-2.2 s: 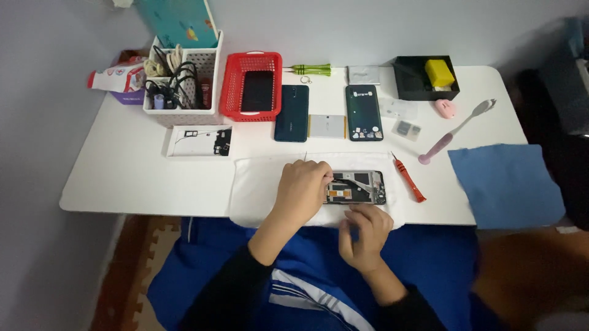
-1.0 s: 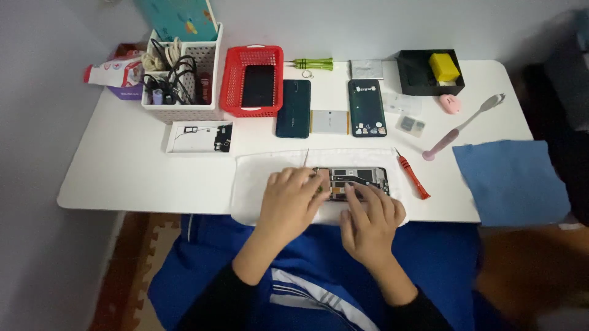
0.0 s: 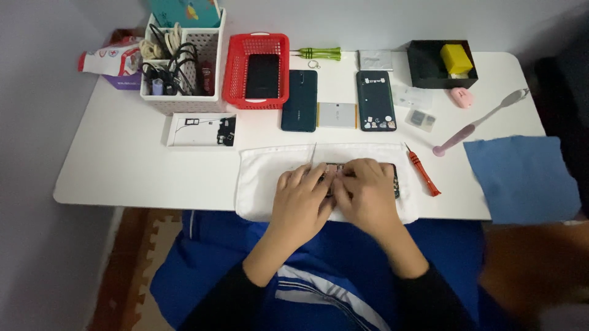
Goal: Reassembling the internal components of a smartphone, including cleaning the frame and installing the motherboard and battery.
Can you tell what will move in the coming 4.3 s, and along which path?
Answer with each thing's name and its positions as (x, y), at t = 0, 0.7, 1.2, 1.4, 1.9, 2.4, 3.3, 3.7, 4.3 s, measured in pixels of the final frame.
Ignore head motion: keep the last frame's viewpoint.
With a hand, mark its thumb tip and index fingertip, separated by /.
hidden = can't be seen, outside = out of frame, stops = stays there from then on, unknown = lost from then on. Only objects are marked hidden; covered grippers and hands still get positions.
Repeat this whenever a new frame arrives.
right hand: (336, 179)/(340, 183) (350, 177)/(346, 171) (340, 182)/(338, 174) (341, 184)/(338, 178) (344, 180)/(343, 182) (345, 179)/(342, 176) (345, 178)/(340, 173) (343, 181)/(338, 175) (336, 181)/(339, 183)

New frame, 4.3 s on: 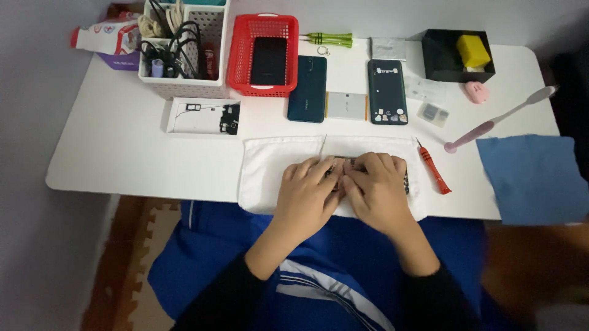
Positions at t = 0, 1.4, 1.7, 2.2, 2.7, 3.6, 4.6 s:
black flex ribbon cable: hidden (362, 163) (365, 161) (369, 168) (370, 172) hidden hidden
left hand: (338, 192)/(340, 171) (347, 193)/(343, 168) (347, 193)/(345, 171) (348, 191)/(344, 172) (349, 192)/(341, 167) (354, 193)/(342, 170) (355, 193)/(342, 170)
right hand: (344, 176)/(346, 177) (379, 152)/(351, 153) (378, 154)/(354, 152) (366, 179)/(358, 170) (360, 185)/(349, 172) (361, 179)/(351, 173) (350, 165)/(355, 151)

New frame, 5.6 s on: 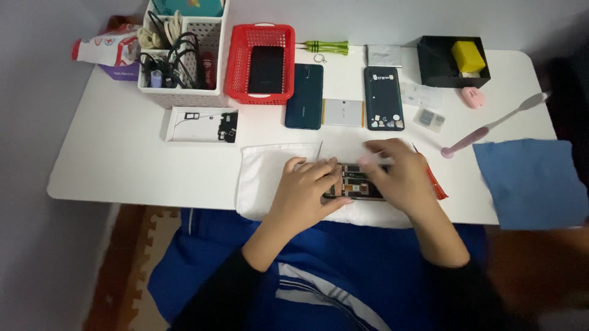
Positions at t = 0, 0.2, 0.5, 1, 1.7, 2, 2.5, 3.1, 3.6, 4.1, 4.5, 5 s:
black flex ribbon cable: (357, 175) (357, 175) (389, 184) (394, 184) (391, 185) (391, 185) (392, 185) (391, 183) (392, 182) (391, 184) (390, 183) (383, 181)
left hand: (352, 198)/(339, 176) (350, 198)/(345, 171) (373, 214)/(380, 180) (389, 220)/(388, 185) (383, 218)/(385, 187) (383, 218)/(385, 188) (386, 220)/(386, 187) stops
right hand: (363, 163)/(366, 145) (423, 196)/(422, 184) (389, 233)/(401, 215) (397, 234)/(399, 213) (392, 198)/(393, 192) (393, 196)/(395, 193) (397, 196)/(395, 192) (399, 195)/(398, 195) (400, 195)/(397, 189) (396, 198)/(396, 194) (393, 199)/(396, 193) (391, 197)/(392, 192)

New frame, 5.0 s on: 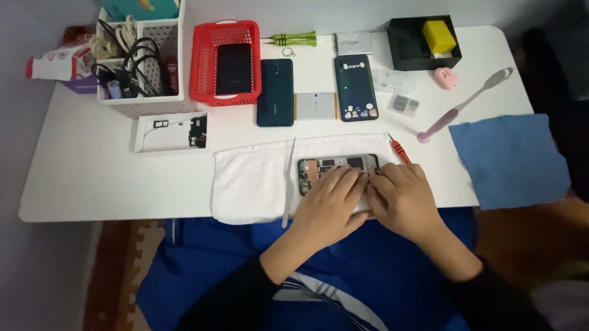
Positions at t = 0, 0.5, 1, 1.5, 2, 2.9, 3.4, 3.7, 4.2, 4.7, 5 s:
black flex ribbon cable: (360, 174) (356, 174) (355, 176) (321, 184) stops
left hand: (369, 214)/(365, 179) (370, 212)/(345, 169) (367, 212)/(349, 167) (337, 204)/(314, 174) (323, 202)/(312, 177) (277, 196)/(276, 176) (228, 196)/(227, 183) (224, 196)/(225, 183) (349, 218)/(342, 185) (366, 214)/(362, 173) (365, 216)/(363, 173)
right hand: (370, 187)/(371, 182) (368, 186)/(371, 183) (375, 183)/(375, 178) (360, 183)/(353, 173) (329, 185)/(319, 169) (341, 177)/(334, 168) (341, 179)/(335, 172) (358, 179)/(353, 171) (381, 182)/(378, 175) (383, 182)/(373, 179) (384, 185)/(372, 180)

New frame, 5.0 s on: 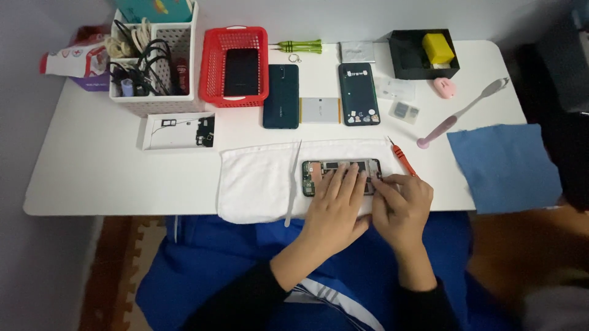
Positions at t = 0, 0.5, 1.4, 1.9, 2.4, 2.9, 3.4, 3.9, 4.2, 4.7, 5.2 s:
left hand: (365, 218)/(364, 175) (364, 221)/(365, 178) (367, 220)/(365, 180) (367, 222)/(365, 179) (366, 220)/(366, 177) (365, 220)/(365, 176) (358, 236)/(359, 190) (185, 151)/(185, 139) (196, 139)/(199, 131) (203, 139)/(206, 133) (208, 140)/(208, 135)
right hand: (384, 187)/(373, 182) (372, 189)/(372, 185) (376, 180)/(382, 180) (376, 173)/(384, 181) (375, 174)/(383, 182) (381, 173)/(385, 181) (381, 172)/(388, 181) (378, 171)/(383, 179) stops

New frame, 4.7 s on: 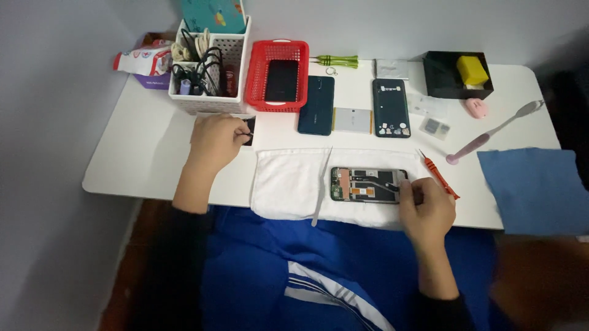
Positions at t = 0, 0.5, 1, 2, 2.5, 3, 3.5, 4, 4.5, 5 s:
small black camera module: hidden hidden (254, 132) (354, 179) (337, 181) (338, 192) (340, 194) stops
left hand: (244, 137)/(247, 132) (249, 138)/(249, 133) (253, 137)/(250, 131) (349, 183)/(353, 178) (333, 189)/(338, 176) (332, 193)/(337, 191) (331, 194)/(338, 194) (329, 196)/(337, 197) (336, 189)/(342, 178) (339, 191)/(341, 168)
right hand: (409, 181)/(410, 189) (410, 181)/(411, 190) (410, 181)/(411, 188) (355, 176)/(350, 177) (353, 187)/(352, 187) (344, 193)/(343, 189) (350, 199)/(345, 195) (348, 205)/(347, 201) (348, 211)/(345, 207) (351, 210)/(347, 198)

